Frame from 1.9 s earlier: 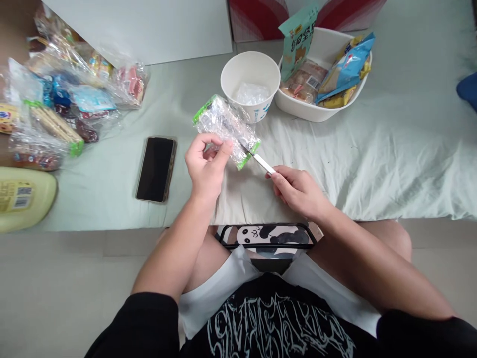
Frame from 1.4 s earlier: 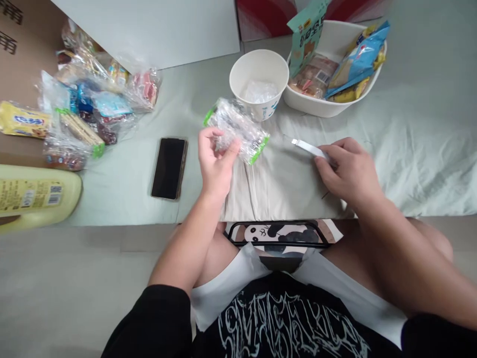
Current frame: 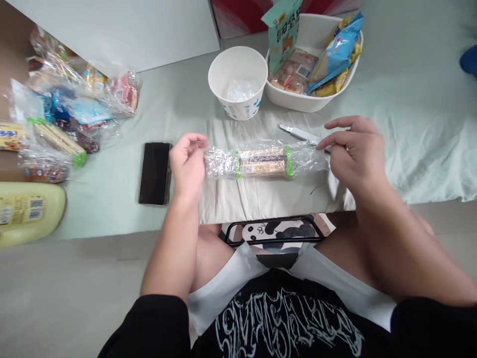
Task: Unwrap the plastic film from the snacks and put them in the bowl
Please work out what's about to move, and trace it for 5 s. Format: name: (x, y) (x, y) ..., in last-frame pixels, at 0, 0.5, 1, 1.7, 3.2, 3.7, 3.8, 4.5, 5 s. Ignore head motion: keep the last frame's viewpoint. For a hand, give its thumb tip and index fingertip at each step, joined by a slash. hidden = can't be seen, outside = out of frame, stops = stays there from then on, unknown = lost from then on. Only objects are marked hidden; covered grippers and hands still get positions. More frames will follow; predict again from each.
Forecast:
green-edged cracker packet: (263, 162) (264, 162) (262, 165) (259, 173) hidden (309, 41) (305, 40) (287, 35) (291, 39)
clear plastic film: (265, 160) (260, 160) (254, 187) (239, 192) (258, 138) (207, 93) (199, 100) (172, 96) (169, 93)
left hand: (203, 147)/(206, 143) (226, 167)/(224, 170) (214, 170)/(210, 161) (215, 138)/(220, 153) (222, 144)/(221, 151) (207, 151)/(204, 161) (203, 150)/(199, 162) (190, 151)/(188, 161) (191, 150)/(189, 161)
right hand: (331, 147)/(314, 148) (300, 167)/(296, 171) (300, 169)/(300, 174) (264, 186)/(253, 159) unknown

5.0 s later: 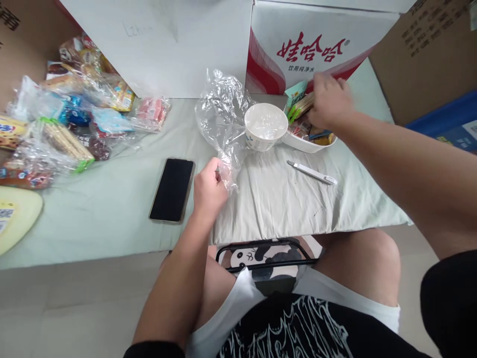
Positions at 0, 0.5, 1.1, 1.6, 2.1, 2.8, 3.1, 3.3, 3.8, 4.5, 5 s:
clear plastic film: (224, 124) (255, 168) (249, 176) (255, 181) (258, 175) (247, 184) (246, 193) (253, 211) (287, 188) (286, 178) (284, 182)
white paper cup with teal print: (265, 126) (259, 124) (239, 122) stops
left hand: (227, 169)/(224, 178) (267, 204)/(262, 208) (270, 211)/(266, 214) (269, 214)/(266, 216) (270, 212)/(264, 217) (274, 215)/(270, 218) (275, 224)/(270, 225) (283, 238)/(279, 238) (259, 199)/(253, 204) (282, 232)/(287, 215) (246, 176)/(246, 180)
right hand: (314, 107)/(311, 98) (268, 146)/(248, 115) (273, 148)/(250, 129) (287, 135)/(277, 122) unknown

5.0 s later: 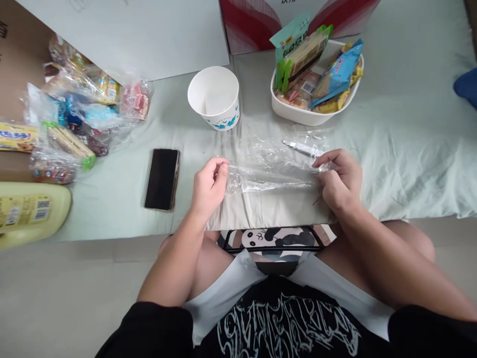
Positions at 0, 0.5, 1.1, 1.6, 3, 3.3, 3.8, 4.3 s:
clear plastic film: (272, 169) (275, 171) (270, 166) (271, 168) (270, 173) (273, 183) (266, 194) (277, 180)
left hand: (225, 165)/(228, 168) (228, 159)/(221, 173) (226, 162)/(219, 150) (218, 159)/(212, 158) (226, 163)/(230, 147) (237, 172)/(237, 157) (251, 194)/(247, 174) (271, 171)/(265, 160)
right hand: (321, 173)/(316, 168) (325, 155)/(324, 150) (327, 152)/(324, 166) (330, 161)/(325, 166) (314, 191)/(302, 164) (299, 193)/(294, 166) (269, 187)/(265, 179) (287, 164)/(291, 161)

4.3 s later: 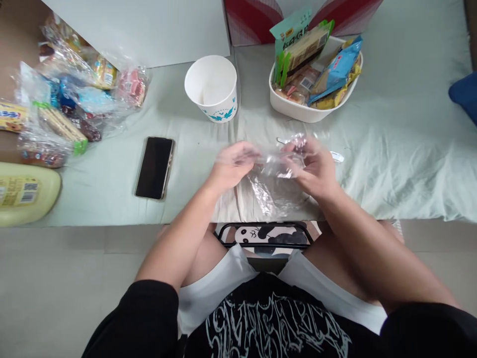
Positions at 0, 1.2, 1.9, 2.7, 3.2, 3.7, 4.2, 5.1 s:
clear plastic film: (270, 174) (258, 167) (265, 160) (261, 155) (261, 158) (265, 163) (269, 170) (270, 185)
left hand: (265, 164)/(260, 154) (243, 151)/(235, 130) (253, 157)/(244, 155) (247, 144)/(241, 145) (249, 146)/(243, 147) (255, 153)/(253, 156) (237, 151)/(239, 161) (256, 183)/(264, 153)
right hand: (280, 159)/(284, 156) (281, 160)/(290, 136) (285, 153)/(289, 135) (280, 154)/(283, 159) (285, 157)/(269, 156) (284, 162)/(276, 159) (298, 159)/(294, 166) (279, 175)/(266, 176)

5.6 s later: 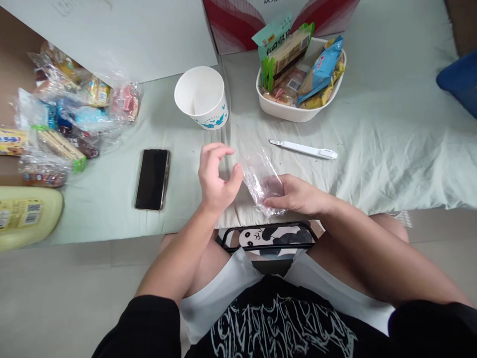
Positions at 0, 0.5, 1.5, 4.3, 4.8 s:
clear plastic film: (262, 182) (267, 188) (271, 177) (214, 110) hidden
left hand: (243, 169)/(240, 156) (265, 187)/(272, 168) (267, 185)/(262, 160) (131, 131)/(164, 161) (122, 142)/(147, 164)
right hand: (262, 205)/(259, 200) (265, 202)/(256, 199) (272, 161)/(280, 174) (174, 86)/(179, 86) (116, 126)/(117, 113)

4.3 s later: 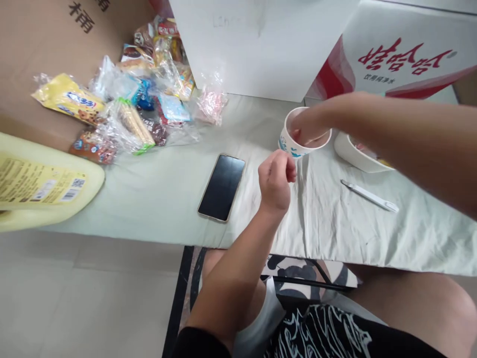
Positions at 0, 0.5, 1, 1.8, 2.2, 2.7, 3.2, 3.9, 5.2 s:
pink snack wrapped in film: (211, 104) (210, 105) (213, 102) (212, 108) (211, 111) (210, 114) (212, 116) (344, 199) (332, 195)
left hand: (284, 140)/(290, 174) (248, 143)/(263, 170) (246, 150)/(257, 170) (245, 146)/(259, 170) (246, 147)/(259, 170) (246, 144)/(260, 170) (242, 140)/(258, 167) (350, 216)/(340, 173) (360, 189)/(340, 182)
right hand: (278, 106)/(292, 109) (202, 119)/(206, 108) (207, 111)/(212, 101) unknown

